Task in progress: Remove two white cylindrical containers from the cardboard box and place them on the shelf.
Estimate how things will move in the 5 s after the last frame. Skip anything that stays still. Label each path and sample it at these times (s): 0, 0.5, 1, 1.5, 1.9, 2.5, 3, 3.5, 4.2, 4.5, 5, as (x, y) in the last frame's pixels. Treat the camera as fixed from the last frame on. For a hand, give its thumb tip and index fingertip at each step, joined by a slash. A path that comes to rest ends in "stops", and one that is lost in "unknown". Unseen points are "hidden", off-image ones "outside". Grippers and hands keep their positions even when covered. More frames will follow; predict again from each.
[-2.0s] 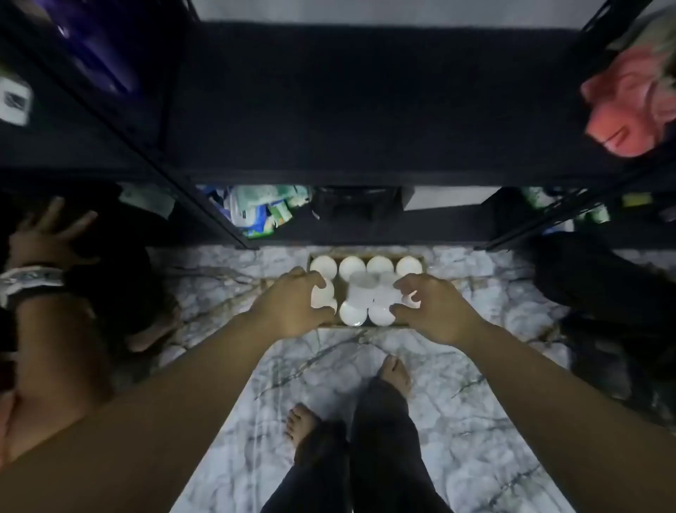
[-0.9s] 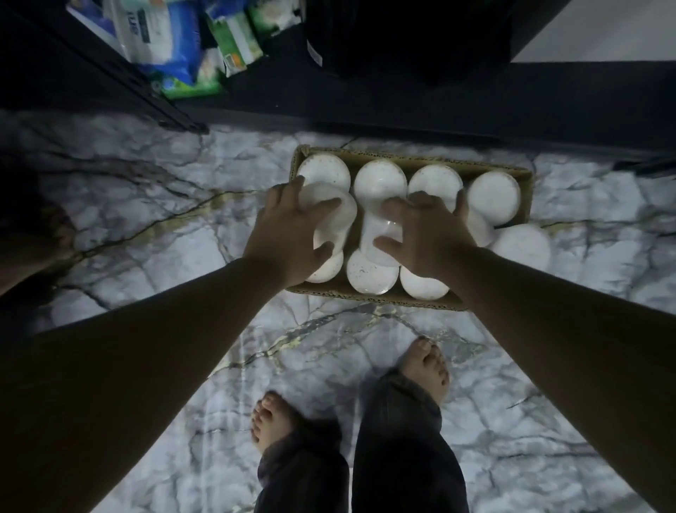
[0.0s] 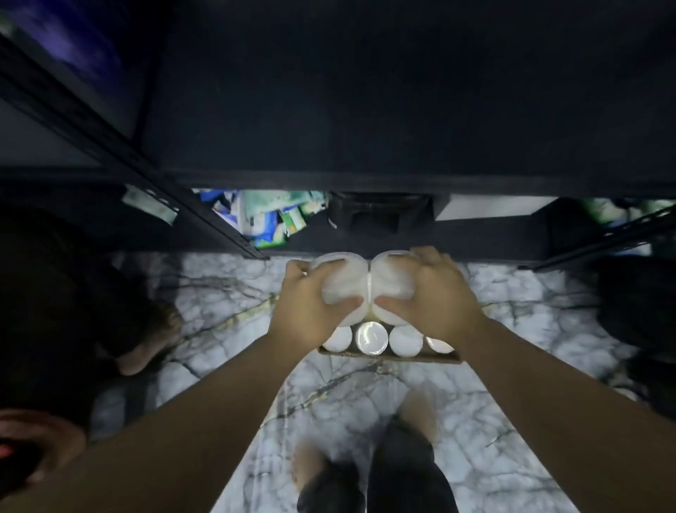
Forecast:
white cylindrical container: (341, 286) (443, 409) hidden hidden hidden hidden hidden hidden hidden hidden hidden
white cylindrical container: (393, 286) outside hidden hidden hidden hidden hidden hidden hidden hidden hidden
left hand: (362, 302)/(340, 262) (513, 473)/(429, 266) unknown
right hand: (378, 300)/(388, 259) (644, 508)/(652, 257) unknown

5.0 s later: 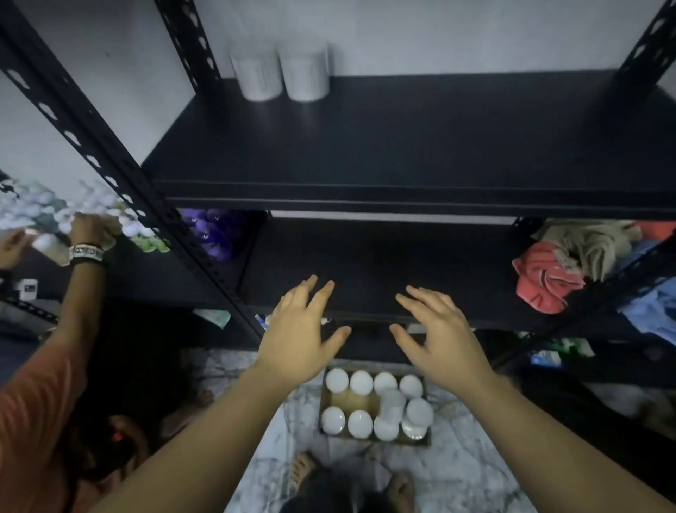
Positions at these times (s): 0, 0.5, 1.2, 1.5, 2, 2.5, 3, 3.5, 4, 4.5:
white cylindrical container: (391, 406) (391, 406) (391, 406) (397, 403) (394, 396) (384, 390) (376, 368) (344, 244) (288, 154) (245, 134)
white cylindrical container: (418, 414) (418, 414) (418, 414) (415, 403) (414, 393) (416, 395) (425, 380) (434, 223) (379, 139) (318, 125)
left hand: (349, 326)/(329, 280) (375, 397)/(369, 364) (397, 420)/(396, 394) (401, 415)/(397, 387) (398, 409)/(393, 382) (393, 403)/(383, 373) (381, 388)/(378, 348) (360, 272)/(341, 210) (316, 178)/(284, 115) (268, 153)/(251, 105)
right hand: (395, 327)/(400, 298) (416, 396)/(422, 376) (414, 427)/(423, 406) (409, 420)/(421, 393) (409, 402)/(423, 386) (408, 402)/(424, 386) (417, 395)/(435, 366) (417, 257)/(436, 205) (364, 180)/(375, 120) (311, 146)/(327, 105)

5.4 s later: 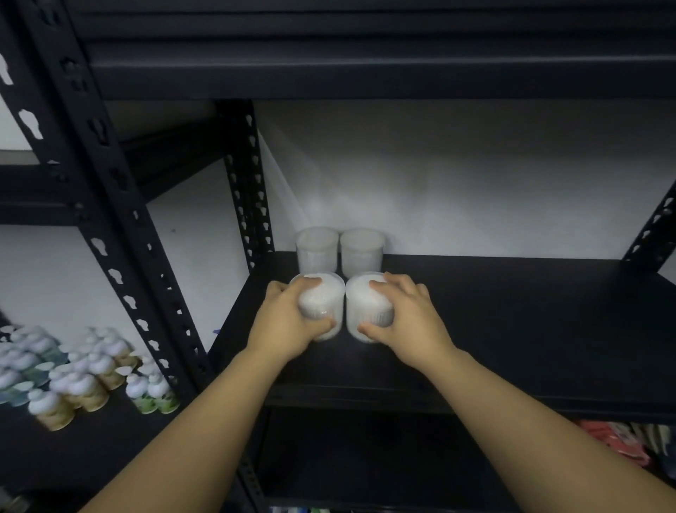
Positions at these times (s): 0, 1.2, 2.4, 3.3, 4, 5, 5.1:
white cylindrical container: (321, 305) (312, 275) stops
white cylindrical container: (369, 306) (362, 275) stops
left hand: (332, 321)/(317, 277) (348, 331)/(316, 279) outside outside outside outside outside
right hand: (362, 323)/(373, 278) (372, 327)/(383, 288) outside outside outside outside outside

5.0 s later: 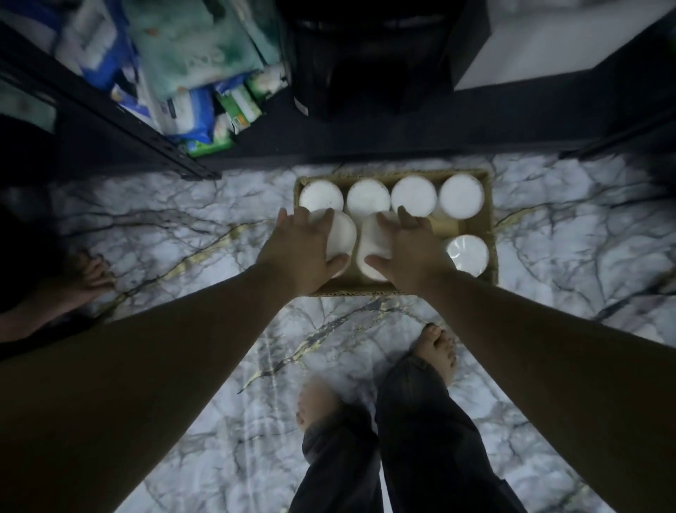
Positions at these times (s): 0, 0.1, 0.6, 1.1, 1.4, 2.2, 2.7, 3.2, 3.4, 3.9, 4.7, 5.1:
white cylindrical container: (335, 241) (338, 235) (370, 296) hidden hidden hidden hidden hidden hidden hidden hidden hidden
white cylindrical container: (376, 245) (383, 241) (508, 261) hidden hidden hidden hidden hidden hidden hidden hidden hidden
left hand: (347, 255)/(327, 207) (350, 254)/(329, 198) (438, 399)/(341, 167) unknown
right hand: (367, 255)/(381, 208) (374, 256)/(390, 202) (491, 346)/(521, 189) unknown

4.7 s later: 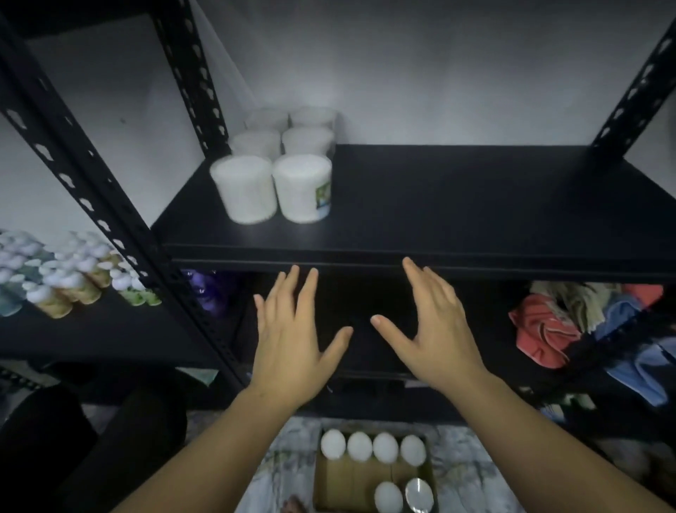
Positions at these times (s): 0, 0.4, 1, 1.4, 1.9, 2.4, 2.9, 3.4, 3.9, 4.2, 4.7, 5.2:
white cylindrical container: (388, 497) (388, 497) (388, 497) (388, 497) (388, 497) (391, 482) (394, 468) (416, 472) (440, 453) (432, 396) (389, 224) (384, 212)
white cylindrical container: (418, 495) (418, 495) (418, 495) (418, 495) (418, 495) (411, 484) (424, 474) (462, 475) (520, 474) (524, 407) (470, 231) (444, 217)
left hand: (350, 327)/(312, 268) (390, 427)/(357, 375) (388, 488)/(374, 448) outside/(386, 480) outside/(390, 486) (396, 495)/(391, 470) (402, 474)/(395, 449) (429, 481)/(421, 444) (468, 478)/(449, 418) (472, 420)/(445, 360) (425, 234)/(400, 185) (408, 217)/(393, 181)
right hand: (378, 316)/(409, 257) (450, 418)/(464, 373) (437, 487)/(447, 459) (420, 501)/(432, 472) (411, 508)/(419, 482) (408, 500)/(413, 473) (419, 483)/(427, 457) (453, 478)/(454, 444) (511, 495)/(500, 420) (525, 430)/(512, 361) (469, 238)/(477, 185) (440, 225)/(443, 179)

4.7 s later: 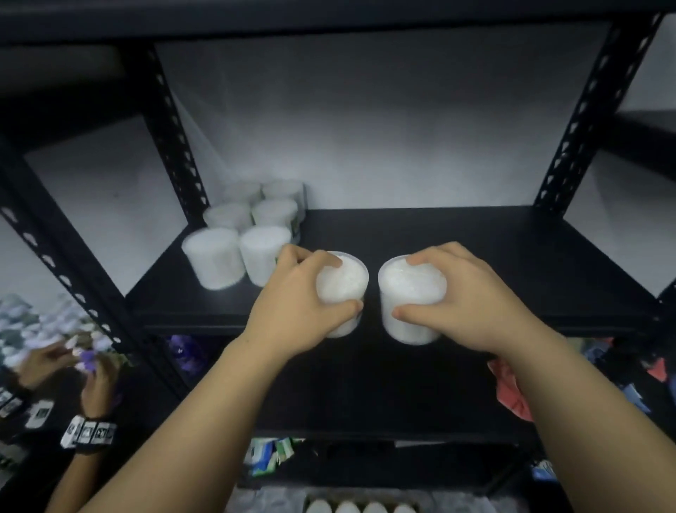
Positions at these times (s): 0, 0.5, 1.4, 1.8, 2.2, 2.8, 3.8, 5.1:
white cylindrical container: (341, 292) (342, 276) (332, 222) (329, 212) (335, 209) (335, 209) (335, 209) hidden
white cylindrical container: (411, 297) (397, 281) (365, 219) (360, 211) (370, 209) (370, 209) (370, 209) hidden
white cylindrical container: (405, 509) (405, 509) (405, 509) (405, 509) (405, 509) (405, 509) (405, 509) outside
left hand: (362, 305)/(342, 262) (353, 287)/(343, 253) (345, 216)/(332, 203) (342, 207)/(330, 190) (354, 206)/(338, 175) (354, 272)/(335, 230) outside/(338, 470) outside
right hand: (399, 310)/(406, 261) (385, 292)/(388, 250) (369, 219)/(368, 193) (366, 209)/(365, 190) (373, 202)/(375, 174) (387, 269)/(403, 234) outside/(437, 497) outside

